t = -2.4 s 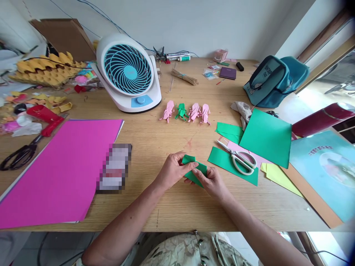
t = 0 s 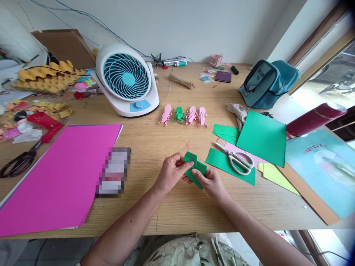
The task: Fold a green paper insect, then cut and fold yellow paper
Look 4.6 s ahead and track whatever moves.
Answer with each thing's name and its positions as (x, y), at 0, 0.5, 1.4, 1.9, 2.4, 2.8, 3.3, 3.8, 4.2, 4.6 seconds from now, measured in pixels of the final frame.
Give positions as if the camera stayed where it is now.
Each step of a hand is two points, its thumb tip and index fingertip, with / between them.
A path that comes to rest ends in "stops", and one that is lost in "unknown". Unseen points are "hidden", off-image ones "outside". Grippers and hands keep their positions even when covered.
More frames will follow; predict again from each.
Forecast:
folded green origami paper: (195, 169) (195, 168) (194, 168) (191, 166) (191, 166) (190, 167) (193, 187) (195, 171) (197, 166) (198, 164)
left hand: (196, 163)/(188, 167) (196, 163)/(191, 166) (196, 164)/(192, 165) (196, 164)/(192, 160) (195, 164)/(192, 161) (195, 166)/(191, 161) (199, 184)/(202, 181) (192, 161)/(198, 168) (197, 167)/(200, 165) (192, 169)/(201, 159)
right hand: (192, 171)/(186, 176) (194, 169)/(185, 174) (197, 166)/(201, 167) (198, 165)/(200, 168) (197, 164)/(201, 164) (198, 166)/(199, 167) (200, 185)/(190, 169) (202, 169)/(205, 166) (202, 167)/(202, 162) (205, 164)/(205, 159)

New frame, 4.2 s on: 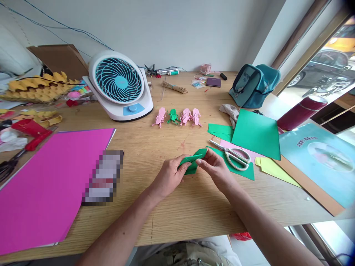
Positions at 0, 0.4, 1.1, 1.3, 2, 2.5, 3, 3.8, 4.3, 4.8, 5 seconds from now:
folded green origami paper: (192, 161) (194, 160) (189, 179) stops
left hand: (193, 163)/(195, 162) (188, 166)/(197, 155) (186, 184)/(191, 174) (190, 184)/(192, 183) (187, 175)/(188, 178) (188, 181)/(191, 179) (185, 186)/(191, 178) (187, 174)/(189, 177) (184, 178)/(189, 178) (184, 178)/(188, 183) (186, 179)/(189, 183)
right hand: (197, 160)/(198, 157) (200, 157)/(200, 154) (199, 178)/(194, 178) (199, 177)/(195, 181) (197, 172)/(196, 172) (197, 171)/(194, 171) (199, 172)/(197, 173) (197, 172)/(196, 173) (198, 171)/(197, 176) stops

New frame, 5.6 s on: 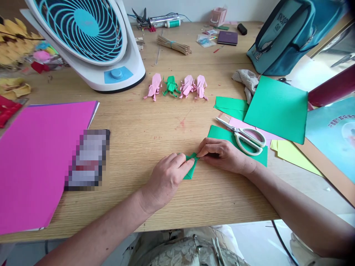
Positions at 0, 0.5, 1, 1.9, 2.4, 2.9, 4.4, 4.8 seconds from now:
left hand: (188, 167)/(193, 163) (188, 166)/(192, 163) (187, 170)/(192, 162) (183, 171)/(192, 160) (174, 174)/(185, 166) (181, 170)/(186, 170) (173, 170)/(188, 160) (173, 175)/(187, 164)
right hand: (202, 156)/(199, 161) (205, 157)/(197, 157) (207, 173)/(197, 165) stops

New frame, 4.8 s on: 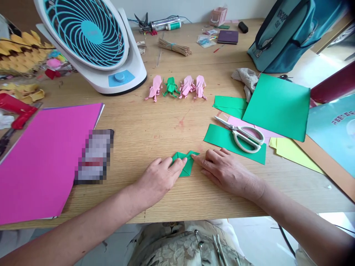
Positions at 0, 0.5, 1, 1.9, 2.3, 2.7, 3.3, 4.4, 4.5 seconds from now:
folded green origami paper: (185, 163) (185, 164) (185, 163) (186, 166) (188, 170) (188, 169) (186, 164) (188, 159) (187, 160)
left hand: (172, 171)/(185, 161) (172, 172)/(187, 162) (169, 171)/(186, 161) (182, 168)/(185, 161) (185, 170)/(188, 165) (186, 170)/(188, 165) (187, 160)/(187, 158) (188, 160)/(193, 156) (188, 160)/(192, 157)
right hand: (203, 169)/(192, 157) (202, 169)/(193, 158) (201, 172)/(191, 159) (200, 160)/(195, 157) (203, 163)/(198, 163) (202, 163)/(200, 163) (204, 160)/(197, 162) (195, 156)/(199, 158) (195, 157)/(198, 160)

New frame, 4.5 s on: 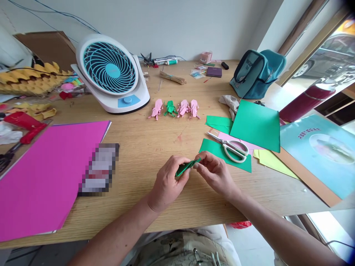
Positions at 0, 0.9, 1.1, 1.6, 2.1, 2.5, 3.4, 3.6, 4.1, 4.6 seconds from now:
left hand: (187, 168)/(190, 164) (189, 172)/(188, 161) (189, 171)/(188, 159) (192, 175)/(188, 159) (177, 167)/(186, 160) (181, 176)/(185, 181) (186, 165)/(189, 170) (187, 166)/(189, 168) (191, 176)/(192, 178) (189, 176)/(190, 180)
right hand: (193, 164)/(196, 167) (193, 169)/(198, 169) (194, 167)/(203, 169) (200, 158)/(204, 170) (195, 163)/(193, 163) (200, 177)/(195, 177) (199, 170)/(199, 167) (198, 170)/(198, 160) (198, 173)/(196, 171) (202, 176)/(198, 180)

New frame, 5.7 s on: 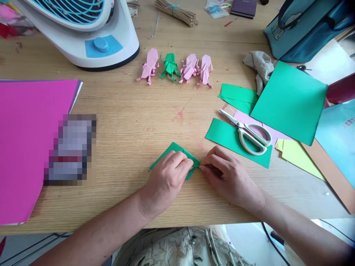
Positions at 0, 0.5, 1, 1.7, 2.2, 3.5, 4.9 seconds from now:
left hand: (189, 165)/(191, 169) (189, 163)/(189, 168) (186, 160)/(189, 167) (181, 161)/(184, 166) (175, 174)/(189, 162) (183, 173)/(195, 165) (171, 148)/(177, 150)
right hand: (205, 165)/(203, 171) (203, 163)/(203, 168) (202, 161)/(206, 166) (202, 160)/(205, 163) (203, 161)/(206, 165) (210, 163)/(207, 162) (180, 161)/(182, 161)

